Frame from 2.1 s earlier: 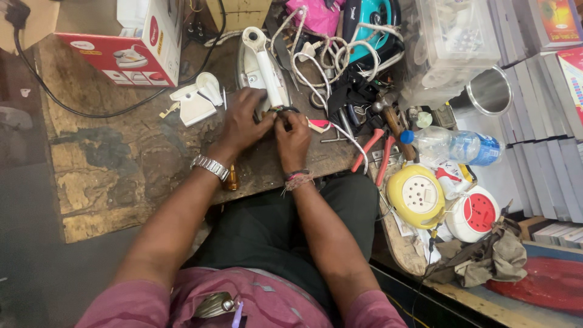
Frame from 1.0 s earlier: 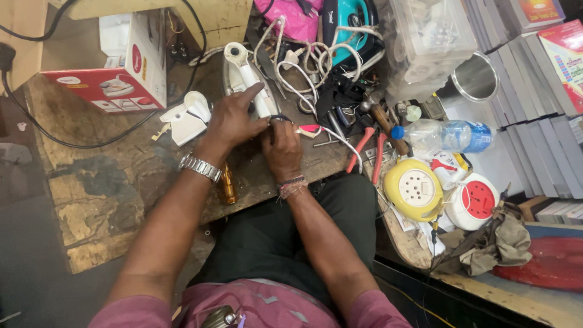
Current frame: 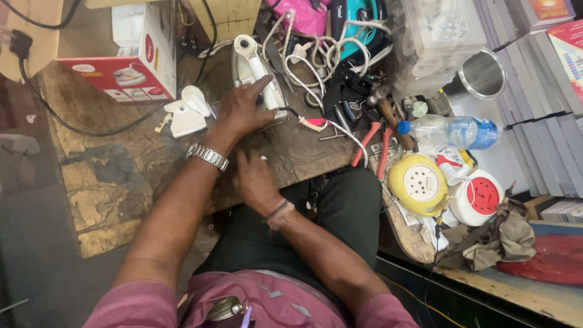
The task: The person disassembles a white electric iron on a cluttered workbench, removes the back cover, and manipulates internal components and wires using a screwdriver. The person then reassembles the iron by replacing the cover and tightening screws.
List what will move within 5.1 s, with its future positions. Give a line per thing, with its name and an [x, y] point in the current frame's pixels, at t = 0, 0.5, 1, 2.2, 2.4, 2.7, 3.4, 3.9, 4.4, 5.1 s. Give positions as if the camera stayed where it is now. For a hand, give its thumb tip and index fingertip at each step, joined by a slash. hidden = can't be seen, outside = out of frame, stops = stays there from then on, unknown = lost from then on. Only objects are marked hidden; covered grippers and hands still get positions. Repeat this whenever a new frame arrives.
amber-handled screwdriver: [235, 169] [301, 185] [290, 181] [296, 165] [290, 167] [290, 166] [296, 166] stops
left hand: [274, 114]/[270, 75] [261, 136]/[268, 80] [269, 130]/[267, 80] [270, 123]/[268, 79] stops
right hand: [235, 176]/[240, 153] [302, 207]/[309, 189] [292, 196]/[297, 178] [307, 178]/[313, 176] [295, 182]/[309, 174] [305, 181]/[303, 178] [311, 182]/[312, 184] [303, 181]/[305, 179] [303, 187]/[316, 183] [299, 186]/[313, 180]

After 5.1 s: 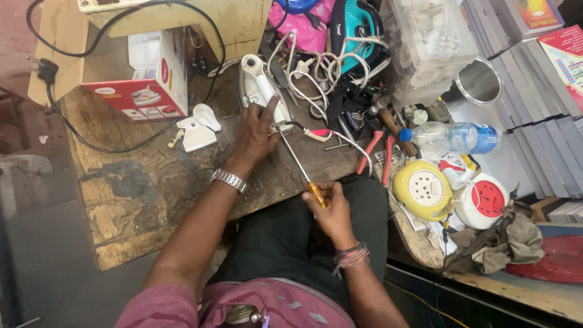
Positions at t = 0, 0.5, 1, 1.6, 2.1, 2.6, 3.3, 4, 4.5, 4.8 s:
amber-handled screwdriver: [306, 177] [306, 176] [308, 177] [304, 177] [306, 177] [304, 178] [291, 205] [281, 175] stops
right hand: [309, 194]/[322, 187] [310, 197]/[321, 191] [316, 192]/[322, 187] [318, 187]/[306, 190] [321, 184]/[309, 187] [315, 187]/[309, 190] [305, 221]/[304, 204] [303, 131]/[306, 117] [293, 124]/[302, 127] [289, 129]/[294, 127]

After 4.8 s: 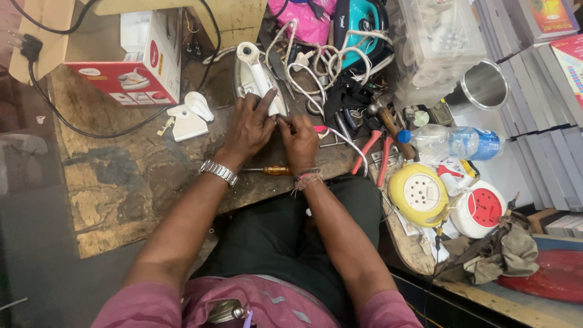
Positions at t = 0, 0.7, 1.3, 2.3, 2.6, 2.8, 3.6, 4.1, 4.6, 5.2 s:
white power cord: [315, 87] [315, 90] [313, 89] [314, 88] [314, 86] [313, 86] [315, 90] [315, 85] [311, 75] [309, 73]
right hand: [279, 122]/[285, 120] [309, 137]/[309, 125] [307, 131]/[309, 126] [293, 123]/[295, 118] [289, 117]/[293, 108] [290, 117]/[290, 109] [296, 127]/[294, 115] [299, 125]/[291, 112] [294, 121]/[289, 111] [292, 121]/[287, 110]

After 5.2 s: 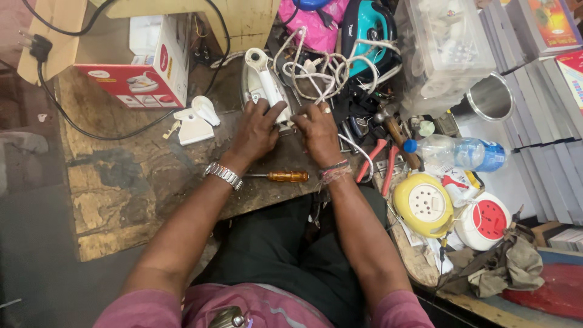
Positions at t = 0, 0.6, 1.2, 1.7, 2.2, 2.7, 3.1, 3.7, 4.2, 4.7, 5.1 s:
amber-handled screwdriver: [272, 176] [272, 176] [280, 179] [319, 190] [303, 185] [303, 185] stops
left hand: [275, 127]/[285, 103] [289, 129]/[285, 101] [278, 132]/[283, 104] [279, 147]/[284, 104] [274, 134]/[283, 104] [274, 135]/[283, 104] [274, 135]/[283, 105] [274, 134]/[282, 105] [275, 132]/[283, 104] stops
right hand: [298, 128]/[294, 117] [302, 127]/[305, 113] [289, 188]/[289, 176] [322, 210]/[328, 198] [307, 204]/[314, 192] [305, 204]/[313, 192] [304, 202]/[302, 196] [306, 199]/[300, 200] [309, 199]/[304, 201] [298, 203]/[308, 197] [307, 198]/[298, 200]

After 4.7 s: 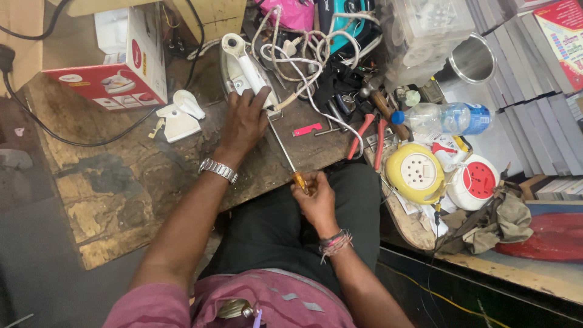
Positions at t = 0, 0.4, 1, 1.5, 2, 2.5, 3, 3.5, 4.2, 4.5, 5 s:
amber-handled screwdriver: [291, 168] [292, 166] [293, 165] [297, 168] [285, 189] [281, 186] [273, 156] stops
white power cord: [302, 65] [302, 65] [302, 65] [302, 65] [302, 65] [302, 65] [302, 65] [302, 65] [303, 72] [305, 73] [305, 77]
left hand: [264, 114]/[268, 87] [263, 112]/[267, 87] [265, 113]/[268, 88] [264, 119]/[270, 88] [264, 119]/[270, 88] [262, 120]/[269, 87] [266, 116]/[270, 84] [269, 114]/[257, 78] [267, 113]/[268, 79] stops
right hand: [293, 182]/[303, 175] [302, 176]/[294, 179] [301, 176]/[295, 178] [312, 177]/[299, 182] [292, 202]/[292, 193] [289, 201]/[291, 184] [282, 162]/[275, 147] [284, 132]/[280, 120] [277, 131]/[272, 108] [279, 130]/[274, 106] [280, 125]/[275, 115]

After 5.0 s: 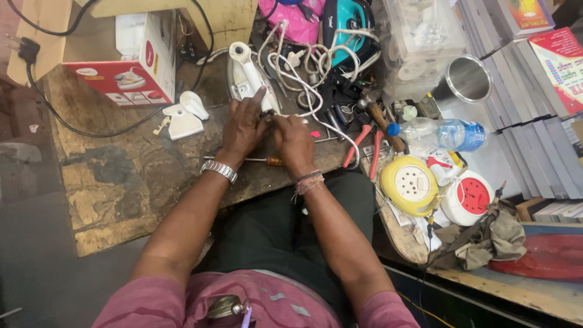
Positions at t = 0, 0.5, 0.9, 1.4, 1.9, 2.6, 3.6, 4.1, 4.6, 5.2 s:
white power cord: [303, 86] [304, 87] [303, 87] [306, 84] [306, 86] [305, 85] [305, 84] [301, 74] [298, 73] [297, 77]
right hand: [276, 128]/[272, 118] [287, 128]/[286, 118] [276, 130]/[280, 115] [287, 123]/[277, 110] [277, 126]/[268, 112] [285, 133]/[270, 116] [280, 119]/[282, 110] stops

